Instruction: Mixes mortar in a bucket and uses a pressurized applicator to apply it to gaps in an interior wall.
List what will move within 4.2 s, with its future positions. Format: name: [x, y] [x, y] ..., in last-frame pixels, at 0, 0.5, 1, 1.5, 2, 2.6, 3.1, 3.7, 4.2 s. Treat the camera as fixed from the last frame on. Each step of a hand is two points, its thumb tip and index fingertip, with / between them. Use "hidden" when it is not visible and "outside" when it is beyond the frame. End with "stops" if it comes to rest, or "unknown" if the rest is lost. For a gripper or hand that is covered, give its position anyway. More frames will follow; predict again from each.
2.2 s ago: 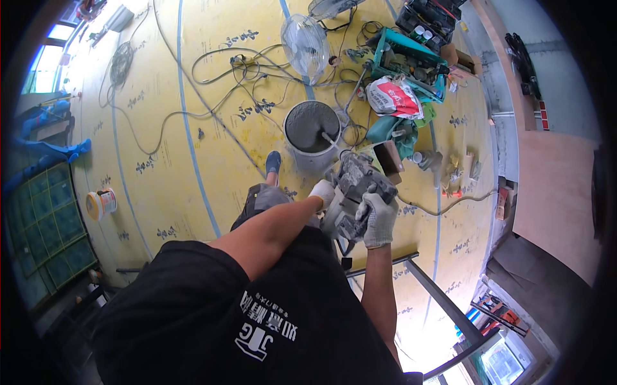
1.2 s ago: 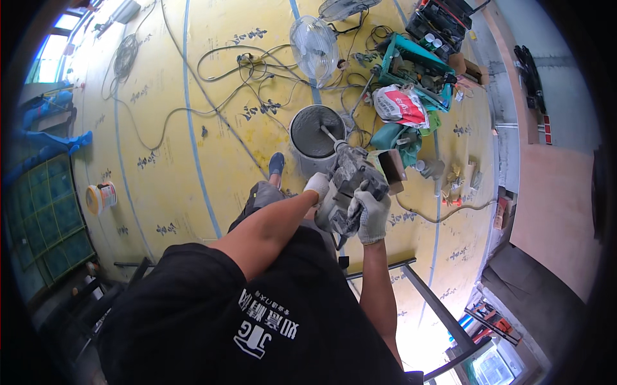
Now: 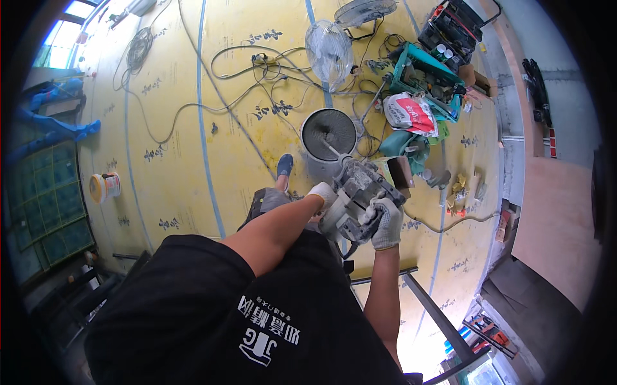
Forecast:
gray electric drill with mixing paddle: [358, 195] [361, 199] [364, 200] [365, 197] [372, 197] [372, 189] [366, 180] [355, 171] [348, 177]
left hand: [334, 196]/[328, 197] [333, 207]/[330, 203] [334, 206]/[334, 206] [330, 204]/[329, 202] [346, 203]/[343, 204] [348, 194]/[348, 194] [347, 184]/[347, 183] [337, 180]/[335, 179] [327, 182]/[326, 182]
right hand: [378, 199]/[380, 193] [383, 202]/[384, 201] [386, 203]/[388, 203] [385, 198]/[388, 195] [391, 197]/[394, 194] [386, 186]/[390, 182] [378, 176]/[382, 174] [360, 168]/[365, 164] [352, 174]/[357, 168]

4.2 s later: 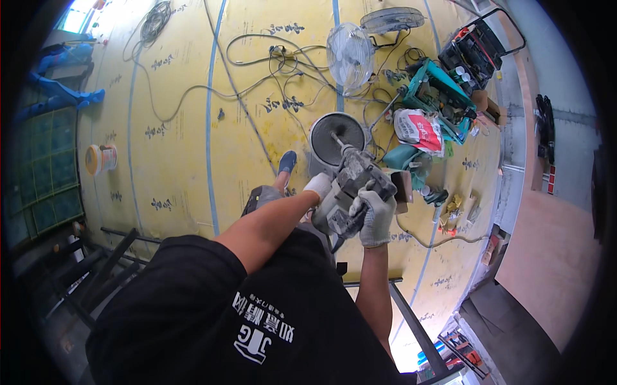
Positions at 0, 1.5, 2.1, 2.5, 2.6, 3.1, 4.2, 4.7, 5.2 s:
gray electric drill with mixing paddle: [355, 189] [359, 206] [367, 209] [369, 209] [371, 209] [375, 205] [378, 197] [377, 193] [368, 185]
left hand: [331, 187]/[329, 187] [318, 219]/[326, 212] [330, 217]/[329, 214] [341, 214]/[339, 213] [343, 214]/[340, 212] [349, 208]/[348, 208] [357, 199]/[355, 198] [359, 196]/[359, 192] [351, 188]/[350, 182]
right hand: [365, 191]/[370, 186] [373, 210]/[377, 207] [385, 214]/[389, 209] [386, 214]/[391, 210] [388, 213]/[393, 209] [393, 209]/[397, 204] [393, 198]/[397, 195] [391, 194]/[393, 190] [378, 186]/[382, 177]

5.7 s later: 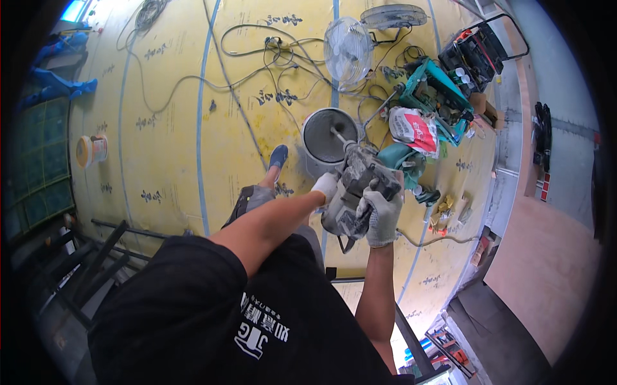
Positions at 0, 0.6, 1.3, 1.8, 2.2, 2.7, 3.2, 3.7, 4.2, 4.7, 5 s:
gray electric drill with mixing paddle: [360, 187] [356, 191] [376, 215] [397, 239] [402, 276] [367, 297] [345, 300] [330, 300] [317, 291] [318, 296] [320, 303]
left hand: [339, 188]/[338, 189] [336, 193]/[331, 196] [345, 208]/[345, 210] [366, 226]/[360, 224] [367, 260]/[357, 257] [339, 276]/[332, 273] [321, 281]/[314, 277] [314, 282]/[309, 278] [296, 259]/[297, 254] [299, 262]/[300, 261] [317, 292]/[314, 284]
right hand: [370, 191]/[378, 183] [369, 197]/[372, 192] [397, 234]/[391, 231] [422, 266]/[417, 263] [424, 309]/[428, 292] [377, 337]/[386, 319] [353, 334]/[360, 320] [336, 328]/[341, 317] [325, 319]/[328, 309] [318, 328]/[323, 319] [311, 327]/[318, 319]

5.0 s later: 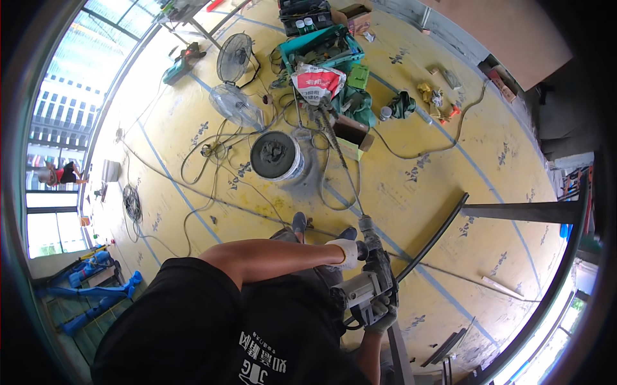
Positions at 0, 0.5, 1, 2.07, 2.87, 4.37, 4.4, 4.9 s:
gray electric drill with mixing paddle: [372, 274] [333, 267] [302, 269] [281, 297] [276, 256] [278, 239] stops
open green cardboard box: [351, 138] [351, 138] [351, 138] [351, 138] [336, 166] [335, 180] stops
left hand: [350, 264]/[348, 261] [316, 243]/[315, 243] [288, 243]/[290, 240] [266, 273]/[269, 269] [271, 239]/[274, 233] [282, 236]/[279, 232] [281, 237]/[279, 233] [276, 235]/[277, 224]
right hand: [392, 307]/[391, 292] [334, 302]/[335, 295] [294, 303]/[297, 297] [274, 331]/[282, 322] [268, 289]/[274, 283] [269, 264]/[268, 264] [270, 267]/[268, 267] [289, 272]/[288, 271]

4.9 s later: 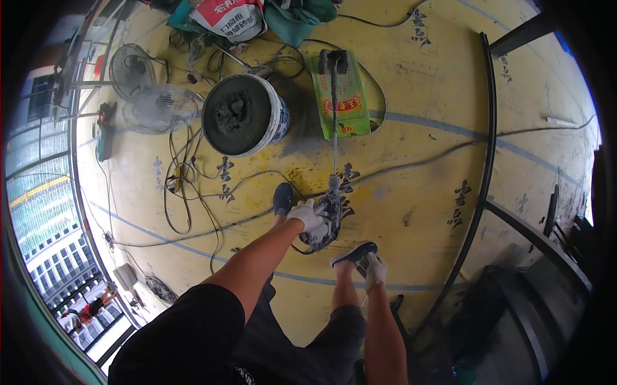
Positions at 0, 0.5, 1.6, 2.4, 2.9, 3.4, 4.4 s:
gray electric drill with mixing paddle: [325, 221] [316, 213] [316, 213] [316, 213] [316, 213] [316, 213] hidden
white bucket of mortar with red handle: [243, 116] [243, 116] [243, 116] [268, 123] [228, 110] [251, 108] [247, 125]
left hand: [321, 219]/[312, 204] [257, 233]/[256, 227] [208, 308]/[216, 307] [223, 153]/[247, 154] [214, 127]/[213, 131] [265, 150]/[271, 145] [232, 180]/[236, 174]
right hand: [371, 254]/[369, 254] [384, 285]/[382, 282] [431, 187]/[427, 182] [273, 199]/[278, 199] [235, 130]/[245, 121] [247, 124]/[252, 125] [232, 174]/[241, 175]

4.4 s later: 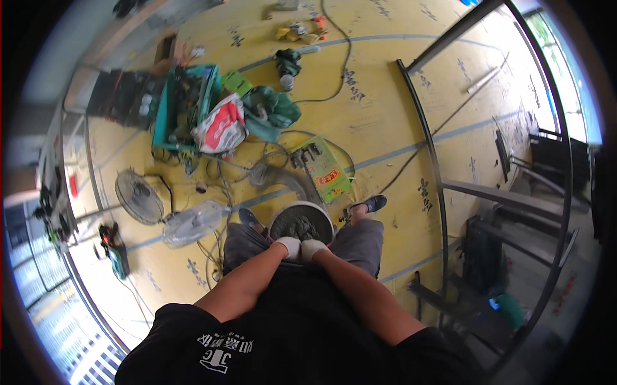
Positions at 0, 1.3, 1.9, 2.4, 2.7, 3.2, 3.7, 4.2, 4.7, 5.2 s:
white bucket of mortar with red handle: [302, 227] [415, 78] [393, 26] [394, 5] outside outside outside [487, 3] [505, 16] [519, 28]
left hand: [299, 258]/[296, 252] [406, 109]/[404, 111] [383, 51]/[380, 55] [376, 22]/[376, 27] [380, 1]/[379, 7] outside outside [474, 3]/[472, 6] [496, 16]/[494, 17] [512, 25]/[510, 26]
right hand: [299, 254]/[302, 252] [405, 113]/[402, 116] [379, 59]/[377, 65] [374, 25]/[372, 29] [379, 4]/[377, 8] outside outside [476, 2]/[474, 5] [498, 15]/[496, 17] [514, 26]/[512, 26]

